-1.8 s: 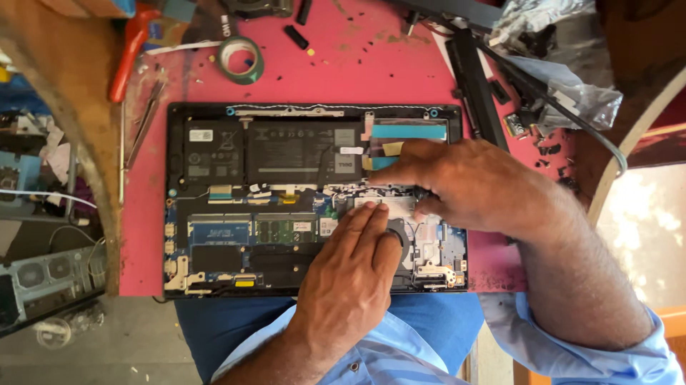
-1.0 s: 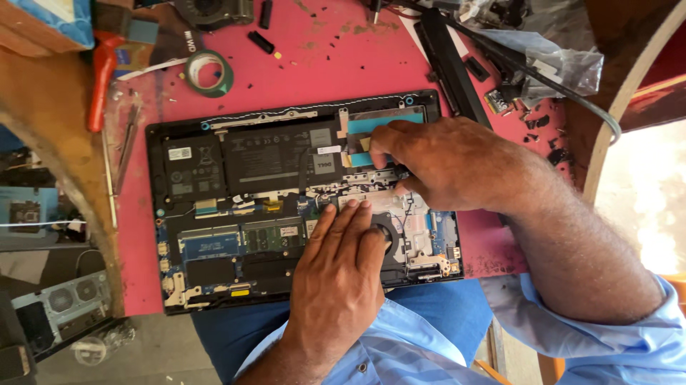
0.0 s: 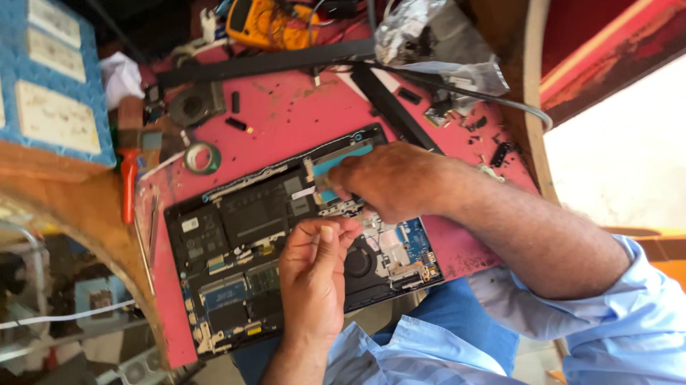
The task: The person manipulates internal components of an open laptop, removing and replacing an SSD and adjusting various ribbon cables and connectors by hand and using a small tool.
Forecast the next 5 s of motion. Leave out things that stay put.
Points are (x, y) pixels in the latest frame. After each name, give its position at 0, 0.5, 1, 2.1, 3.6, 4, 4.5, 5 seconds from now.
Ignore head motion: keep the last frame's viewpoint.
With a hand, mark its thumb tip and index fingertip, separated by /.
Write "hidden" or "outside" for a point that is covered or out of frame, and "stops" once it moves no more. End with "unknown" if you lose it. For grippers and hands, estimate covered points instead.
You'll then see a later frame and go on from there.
black and blue screwdriver: (352, 197) (354, 198) (355, 199) (309, 212) (360, 213) (358, 213) (357, 211) (339, 204)
left hand: (329, 231)/(338, 229) (336, 226)/(342, 226) (327, 224)/(338, 221) (304, 224)/(328, 227) (293, 221)/(323, 203) (286, 222)/(323, 203) stops
right hand: (372, 217)/(343, 192) (377, 220)/(346, 196) (350, 227)/(341, 219) (343, 240)/(345, 222) (369, 222)/(353, 216) (363, 223)/(351, 219) (355, 224)/(345, 218) (363, 214)/(311, 197)

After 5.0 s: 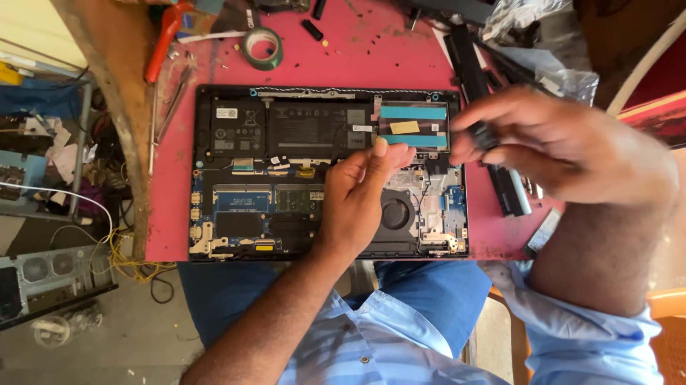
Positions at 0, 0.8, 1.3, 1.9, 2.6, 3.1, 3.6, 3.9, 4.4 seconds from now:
black and blue screwdriver: (482, 136) (456, 150) (453, 149) (456, 149) (461, 138) (459, 136) (460, 143) (458, 145) (455, 149)
left hand: (380, 146)/(406, 148) (378, 146)/(405, 148) (378, 147)/(407, 151) (395, 175)/(402, 149) (399, 197)/(393, 121) stops
right hand: (494, 156)/(462, 117) (442, 167)/(478, 128) (443, 165)/(478, 127) (445, 162)/(480, 123) (444, 148)/(485, 108) (444, 148)/(481, 107) (446, 154)/(488, 116) (443, 156)/(485, 119) (437, 163)/(477, 128)

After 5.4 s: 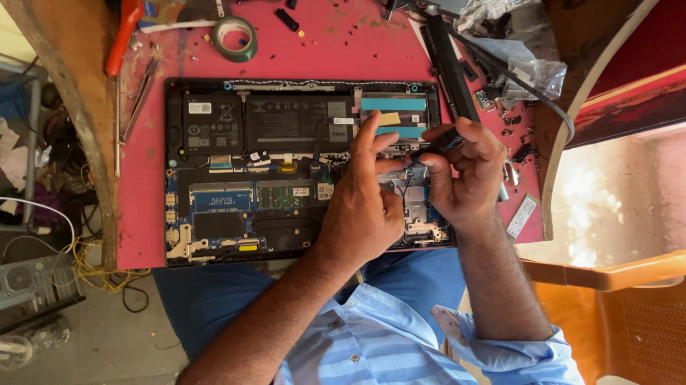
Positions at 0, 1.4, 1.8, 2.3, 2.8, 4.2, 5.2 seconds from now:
black and blue screwdriver: (442, 144) (419, 157) (434, 159) (460, 163) hidden hidden (460, 213)
left hand: (384, 194)/(374, 114) (383, 193)/(365, 112) (381, 193)/(369, 118) (374, 165)/(358, 103) (291, 325)/(301, 330) (243, 336)/(240, 317) (243, 337)/(240, 319)
right hand: (423, 158)/(464, 124) (421, 166)/(446, 150) (408, 164)/(439, 150) (427, 160)/(453, 149) (439, 170)/(456, 162) (503, 183)/(523, 157) (456, 215)/(454, 166)

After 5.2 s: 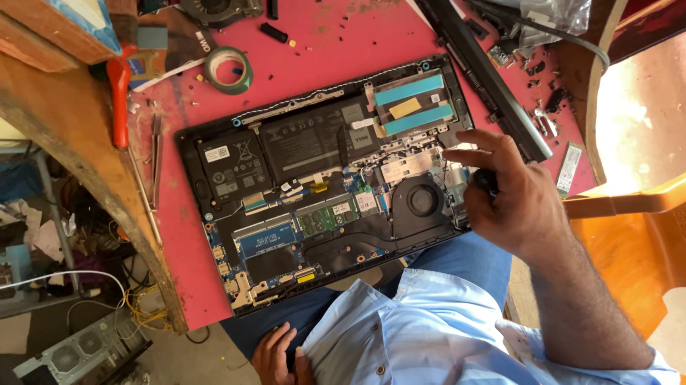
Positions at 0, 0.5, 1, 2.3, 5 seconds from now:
black and blue screwdriver: (486, 182) (485, 185) (424, 315) (286, 10) hidden
left hand: (299, 346)/(291, 331) (301, 347)/(293, 331) (326, 354)/(315, 341) (285, 36)/(275, 27) (97, 345)/(120, 260)
right hand: (482, 184)/(468, 136) (476, 189)/(470, 136) (436, 324)/(418, 297) (500, 191)/(535, 173) unknown

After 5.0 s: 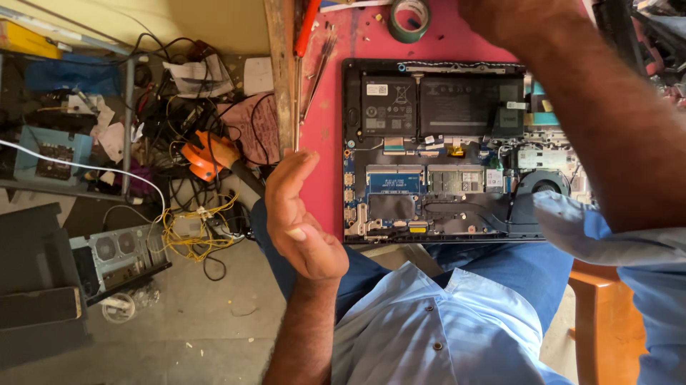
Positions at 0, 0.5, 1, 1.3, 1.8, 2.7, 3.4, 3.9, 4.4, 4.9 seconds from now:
small black plastic hinge cover: hidden (483, 168) (384, 245) (384, 241) (383, 242) (382, 242) stops
left hand: (294, 222)/(310, 158) (264, 235)/(297, 163) (262, 237)/(297, 176) (263, 238)/(297, 176) (267, 236)/(293, 177) (265, 241)/(290, 178) (269, 239)/(289, 181) (271, 238)/(287, 183) (265, 235)/(290, 180) (271, 233)/(292, 179)

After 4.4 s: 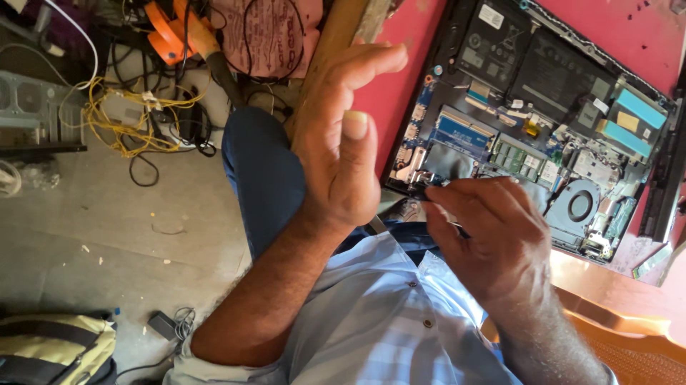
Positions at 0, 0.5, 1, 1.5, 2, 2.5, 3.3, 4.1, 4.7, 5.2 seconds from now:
small black plastic hinge cover: (422, 194) (424, 191) (519, 246) (596, 290) (602, 264) (598, 259) (594, 260) (661, 298) (669, 310) hidden
left hand: (359, 114)/(388, 62) (367, 117)/(393, 62) (344, 111)/(381, 55) (298, 107)/(347, 68) (354, 127)/(378, 54) (351, 141)/(373, 54) (341, 113)/(369, 48) (377, 89)/(393, 53) (391, 67)/(401, 50) (396, 82)/(398, 57)
right hand: (427, 204)/(434, 189) (427, 205)/(430, 188) (448, 256)/(458, 229) (591, 292)/(615, 289) (603, 271)/(617, 264) (597, 267)/(609, 260) (594, 266)/(605, 261) (654, 306)/(663, 290) (677, 324)/(668, 306) outside

